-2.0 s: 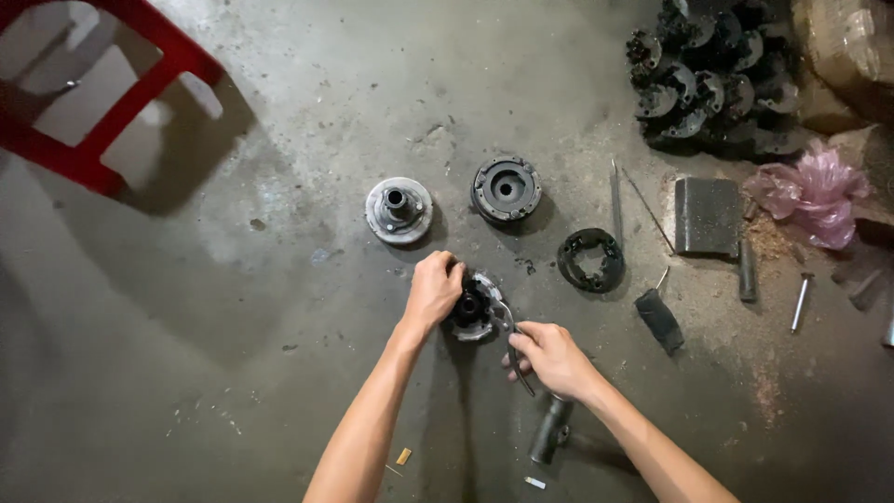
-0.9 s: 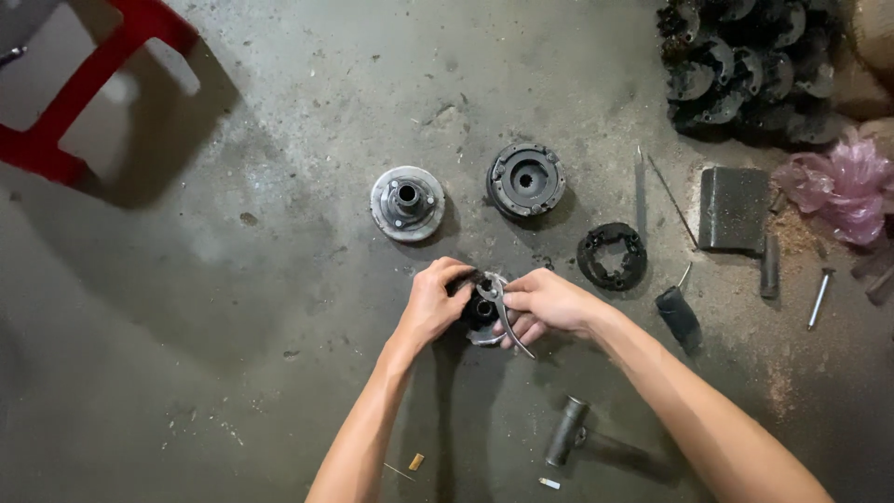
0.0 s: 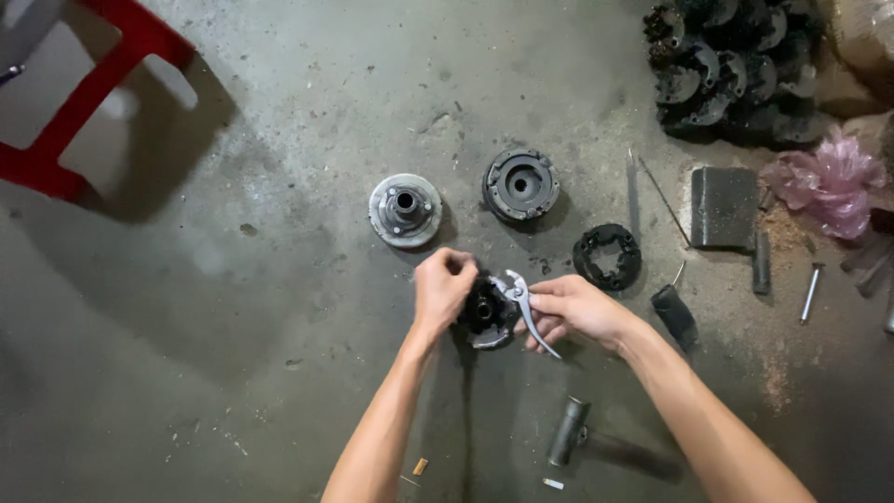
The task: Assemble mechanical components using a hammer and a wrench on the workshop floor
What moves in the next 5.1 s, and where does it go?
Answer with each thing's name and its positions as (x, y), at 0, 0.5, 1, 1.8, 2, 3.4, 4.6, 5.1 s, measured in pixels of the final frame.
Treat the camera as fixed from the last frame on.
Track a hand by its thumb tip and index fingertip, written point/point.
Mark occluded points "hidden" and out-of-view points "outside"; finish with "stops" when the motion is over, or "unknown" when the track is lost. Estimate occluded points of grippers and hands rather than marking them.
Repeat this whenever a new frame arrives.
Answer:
metal pliers: (527, 310) (526, 318) (515, 323) (500, 302) (498, 297) (502, 293) (569, 324) (568, 323)
black clutch hub with silver shoes: (485, 309) (492, 310) (488, 309) (479, 311) (477, 311) (478, 308) (495, 310) (522, 313)
left hand: (470, 268)/(468, 270) (462, 273)/(462, 266) (471, 269)/(470, 271) (468, 297)/(473, 277) (468, 297)/(473, 278) (470, 295)/(474, 277) (470, 277)/(466, 268) (498, 248)/(501, 238)
right hand: (535, 299)/(521, 299) (538, 307)/(520, 304) (528, 314)/(513, 308) (502, 286)/(498, 292) (497, 284)/(496, 295) (503, 287)/(502, 302) (579, 340)/(583, 347) (573, 336)/(575, 344)

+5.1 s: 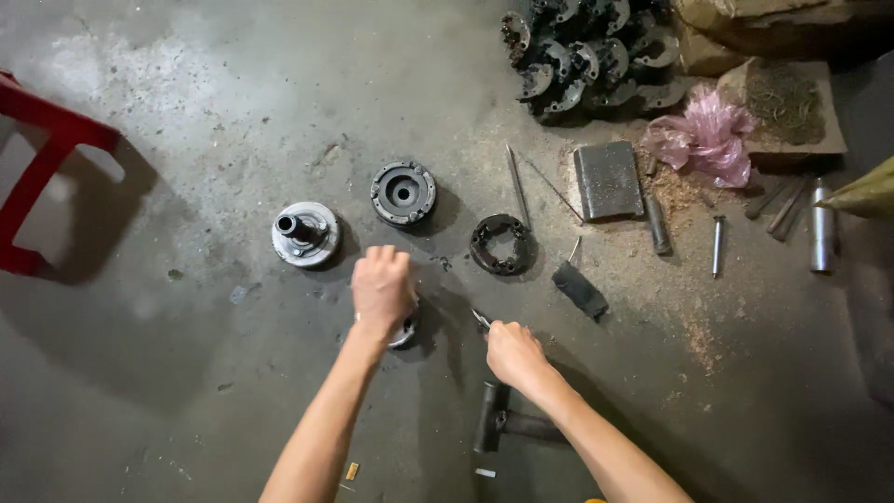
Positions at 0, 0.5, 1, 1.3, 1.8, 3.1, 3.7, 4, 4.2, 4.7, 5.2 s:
metal pliers: (486, 326) (484, 325) (434, 309) (425, 325) (423, 327) (433, 302) (430, 300) (414, 314) (405, 317) (409, 310) (410, 305)
black clutch hub with silver shoes: (397, 319) (394, 315) (394, 315) (393, 329) (388, 339) (388, 317) (381, 316) stops
left hand: (404, 266)/(405, 257) (446, 278)/(449, 265) (414, 299)/(412, 288) (407, 313)/(405, 308) (403, 319)/(400, 318) (382, 313)/(386, 308) (372, 284)/(373, 284) (372, 292)/(374, 287) (374, 304)/(376, 289) stops
right hand: (490, 338)/(499, 345) (493, 340)/(500, 348) (444, 318)/(454, 344) (430, 332)/(447, 355) (431, 324)/(442, 364) (431, 306)/(433, 326) (433, 302)/(435, 326) (413, 309)/(413, 324) (402, 306)/(407, 311) (405, 295)/(411, 311) (406, 294)/(412, 310)

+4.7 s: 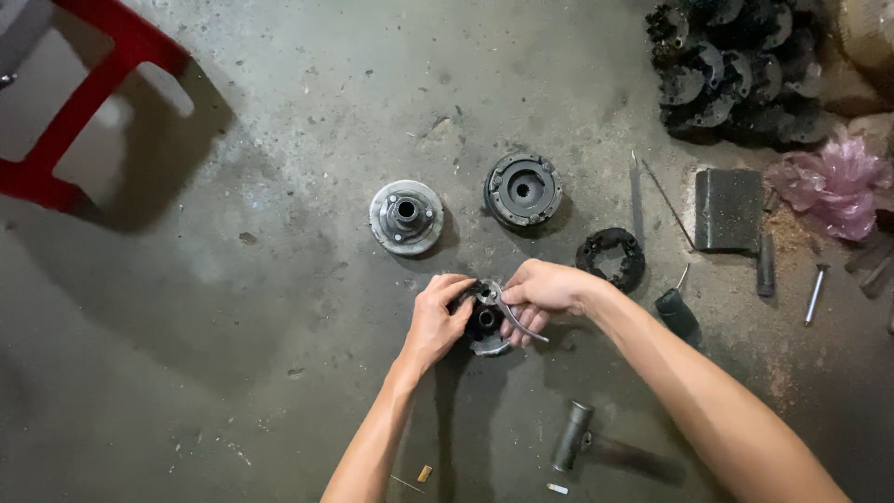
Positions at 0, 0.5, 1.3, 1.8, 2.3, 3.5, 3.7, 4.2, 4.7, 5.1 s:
metal pliers: (506, 309) (507, 303) (505, 296) (478, 277) (503, 268) (561, 296) (527, 301) (518, 312) (530, 321) (542, 301)
left hand: (472, 301)/(476, 284) (473, 300)/(477, 283) (473, 298)/(477, 284) (491, 348)/(461, 292) (494, 346)/(466, 290) (498, 280)/(493, 269) (494, 292)/(484, 281) (505, 309)/(503, 306) (512, 312)/(510, 309) (521, 314)/(518, 306)
right hand: (507, 293)/(504, 308) (506, 292)/(506, 307) (508, 290)/(507, 307) (484, 267)/(492, 280) (512, 280)/(520, 290) (560, 315)/(560, 331) (534, 307)/(521, 325) (524, 327)/(528, 352) (536, 328)/(542, 362) (526, 316)/(529, 329)

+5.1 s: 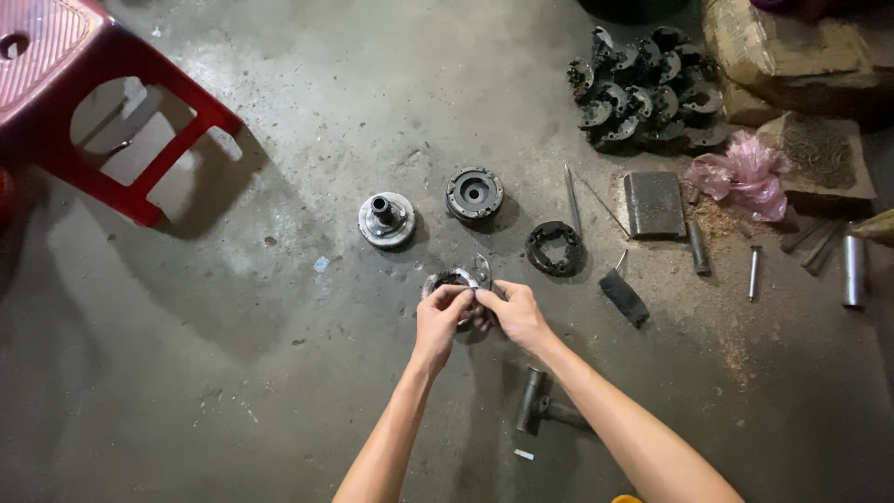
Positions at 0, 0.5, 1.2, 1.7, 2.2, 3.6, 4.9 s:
metal pliers: (485, 279) (485, 300) (497, 276) (492, 293) (474, 299) (475, 297) (481, 297)
left hand: (471, 294)/(471, 290) (434, 277)/(434, 274) (444, 268)/(441, 271) (452, 272)/(446, 275) (448, 285)/(450, 274) (449, 277)/(452, 276) (450, 278)/(452, 276)
right hand: (472, 292)/(476, 304) (484, 303)/(483, 310) (497, 276)/(497, 298) (492, 283)/(489, 301) (476, 287)/(476, 297) (475, 283)/(480, 301) (482, 282)/(485, 297)

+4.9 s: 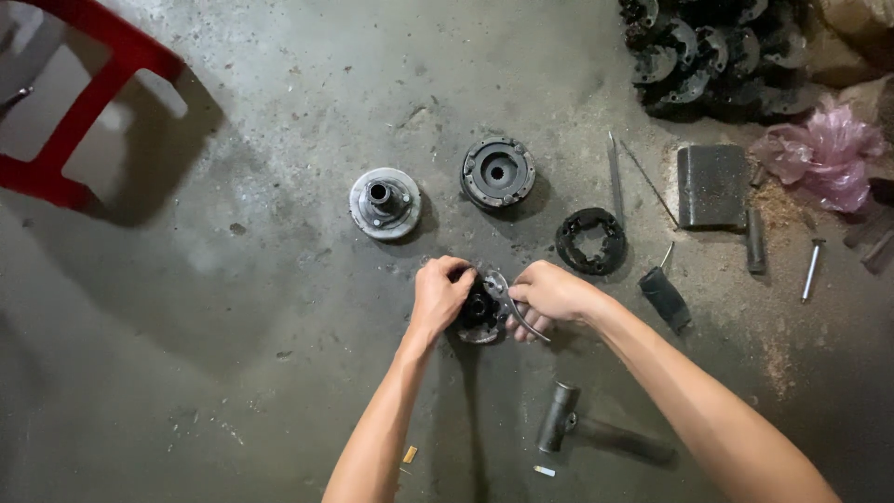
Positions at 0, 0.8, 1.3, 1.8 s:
metal pliers: (510, 303) (505, 294) (503, 292) (505, 251)
left hand: (471, 277)/(472, 273) (468, 288)/(475, 274) (471, 288)/(477, 275) (498, 339)/(464, 278)
right hand: (512, 288)/(513, 301) (506, 280)/(510, 296) (504, 280)/(511, 299) (503, 261)/(502, 275)

